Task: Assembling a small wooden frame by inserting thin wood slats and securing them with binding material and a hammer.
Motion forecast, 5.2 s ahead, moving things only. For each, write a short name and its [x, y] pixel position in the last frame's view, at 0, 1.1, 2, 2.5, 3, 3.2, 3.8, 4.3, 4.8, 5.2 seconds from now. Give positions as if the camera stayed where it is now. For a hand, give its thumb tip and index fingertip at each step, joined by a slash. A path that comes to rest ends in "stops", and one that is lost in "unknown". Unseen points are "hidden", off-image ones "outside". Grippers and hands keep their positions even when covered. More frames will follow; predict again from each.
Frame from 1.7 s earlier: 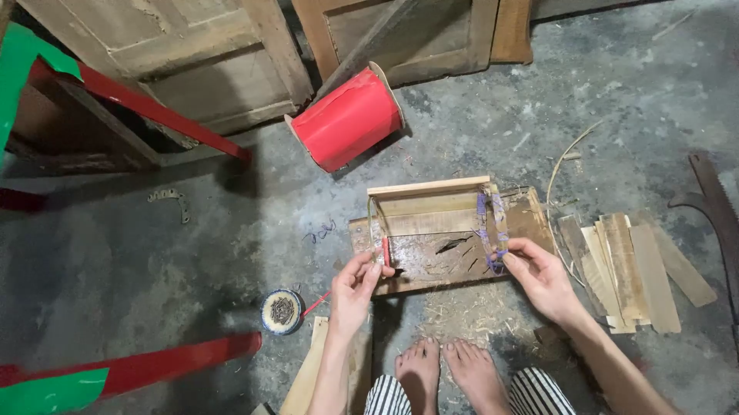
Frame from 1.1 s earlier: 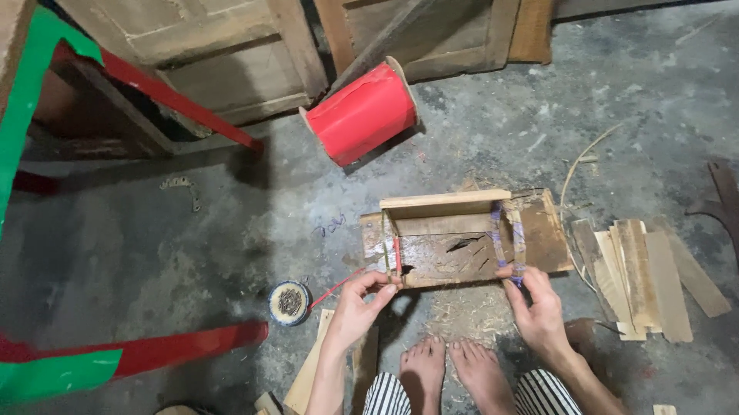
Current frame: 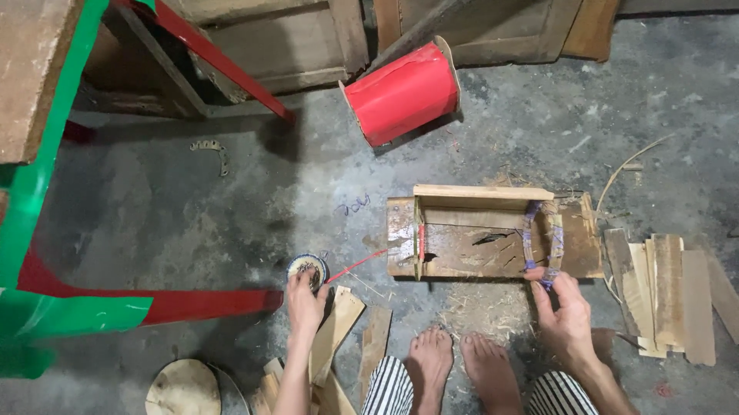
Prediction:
wooden slat frame with hoop ends: [485, 228] [487, 224] [484, 211] [484, 209] [484, 205] [483, 206] [482, 216] [483, 222] [483, 226] [482, 230]
wide pale wood slat: [333, 334] [355, 319] [481, 256] [479, 245] stops
left hand: [323, 286]/[313, 270] [357, 352]/[342, 319] [464, 299]/[471, 268] [487, 298]/[476, 257] [485, 297]/[476, 258] [485, 296]/[477, 257] [485, 296]/[478, 258] [452, 307]/[454, 299] [408, 248]/[412, 239] [424, 253]/[419, 239]
right hand: [538, 288]/[529, 278] [539, 283]/[531, 273] [545, 250]/[534, 246] [546, 247]/[537, 243] [544, 239]/[538, 233] [542, 244]/[536, 237] [542, 268]/[534, 262] [542, 279]/[534, 271] [540, 284]/[532, 273] [538, 289]/[528, 278]

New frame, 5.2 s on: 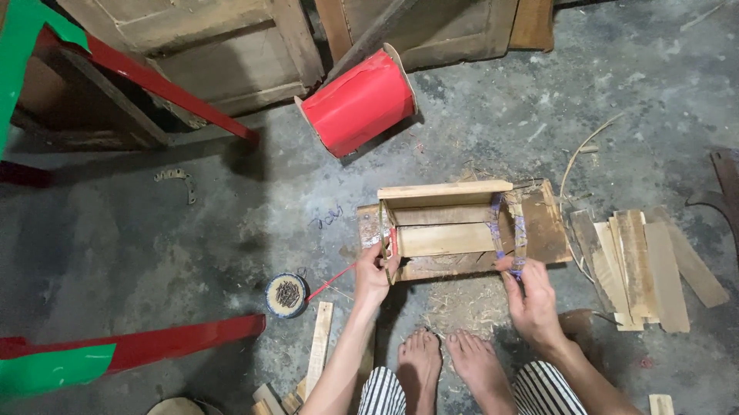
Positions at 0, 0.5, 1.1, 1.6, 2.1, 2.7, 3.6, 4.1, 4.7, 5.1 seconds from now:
left hand: [398, 255]/[392, 243] [397, 253]/[389, 238] [395, 255]/[387, 234] [391, 244]/[386, 223] stops
right hand: [509, 277]/[498, 268] [509, 278]/[499, 269] [510, 279]/[499, 268] [507, 280]/[498, 270] [504, 280]/[498, 268] [526, 254]/[517, 236] [494, 246]/[502, 228] [489, 245]/[499, 228] [492, 242]/[502, 225] [494, 244]/[501, 232]

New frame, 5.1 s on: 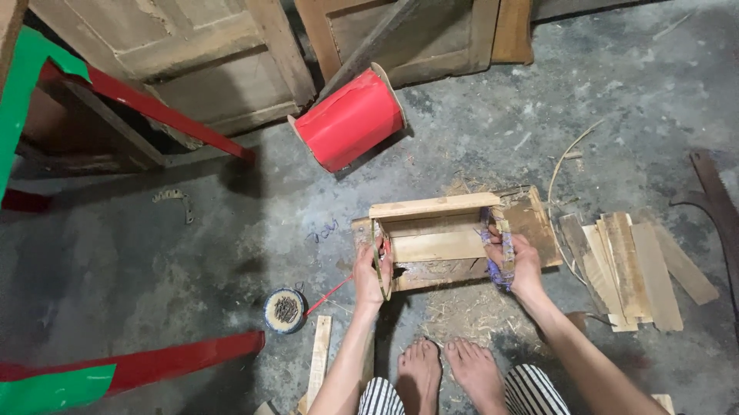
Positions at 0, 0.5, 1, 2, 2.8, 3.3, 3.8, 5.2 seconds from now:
left hand: [389, 257]/[381, 238] [387, 259]/[380, 240] [386, 259]/[380, 242] [388, 256]/[386, 249] [383, 252]/[382, 248] [385, 257]/[380, 245] [381, 259]/[376, 247] [292, 308]/[279, 307]

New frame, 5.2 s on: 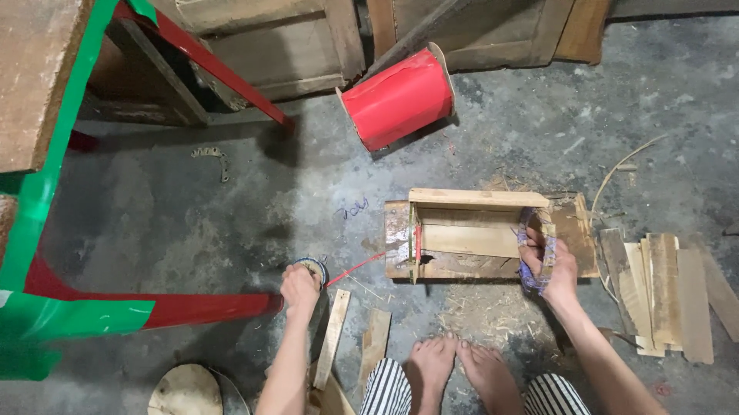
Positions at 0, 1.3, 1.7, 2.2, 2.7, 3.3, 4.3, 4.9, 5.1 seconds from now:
left hand: [315, 277]/[303, 273] [314, 239]/[313, 230] [343, 234]/[343, 216] [301, 267]/[300, 254] [298, 286]/[302, 281] [301, 289]/[308, 279] [305, 285]/[310, 276] [310, 280]/[311, 272] [310, 275]/[310, 274]
right hand: [519, 250]/[531, 234] [516, 251]/[527, 234] [515, 252]/[527, 235] [515, 250]/[528, 234] [515, 250]/[525, 232] [523, 247]/[530, 233] [549, 238]/[529, 231] [520, 248]/[527, 233] [519, 249]/[527, 233]

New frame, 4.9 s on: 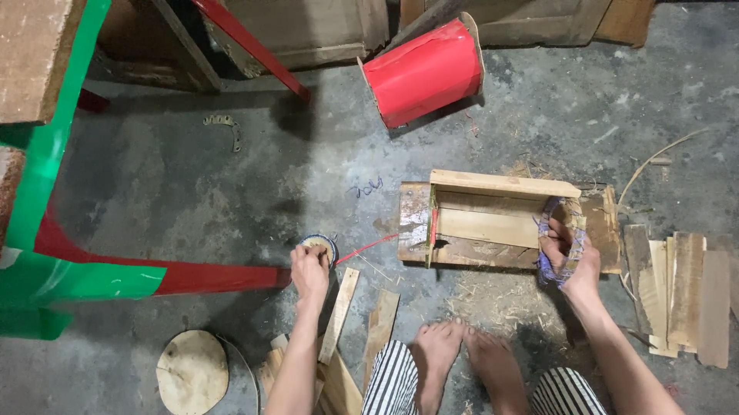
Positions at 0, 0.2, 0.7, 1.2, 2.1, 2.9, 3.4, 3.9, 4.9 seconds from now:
wooden slat frame with hoop ends: [503, 217] [504, 216] [500, 218] [503, 218] [496, 222] [482, 218] stops
small metal nail: hidden hidden hidden hidden [405, 252] hidden hidden [536, 232] [536, 225]
left hand: [323, 257]/[324, 248] [322, 252]/[322, 251] [324, 254]/[321, 254] [336, 234]/[332, 227] [408, 258]/[412, 248] [531, 232]/[531, 226] [544, 238]/[546, 231] [533, 237]/[533, 231] [534, 229]/[535, 225]
right hand: [544, 239]/[553, 225] [543, 240]/[552, 224] [535, 243]/[547, 225] [534, 241]/[547, 224] [567, 237]/[558, 229] [534, 243]/[548, 232] [534, 242]/[540, 233] [537, 241]/[543, 235] [540, 248]/[556, 233]

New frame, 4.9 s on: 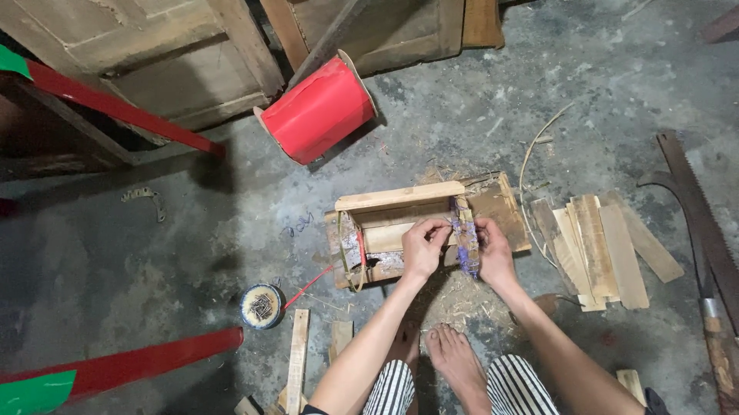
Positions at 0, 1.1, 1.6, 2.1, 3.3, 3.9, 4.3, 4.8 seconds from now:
small metal nail: [449, 225] [444, 241] [447, 232] [452, 224] [452, 227] stops
left hand: [449, 229]/[449, 224] [434, 241]/[437, 233] [443, 236]/[442, 231] [449, 229]/[449, 225] [447, 230]/[449, 224] [454, 234]/[458, 231] [455, 235]/[457, 232] [449, 232]/[452, 228]

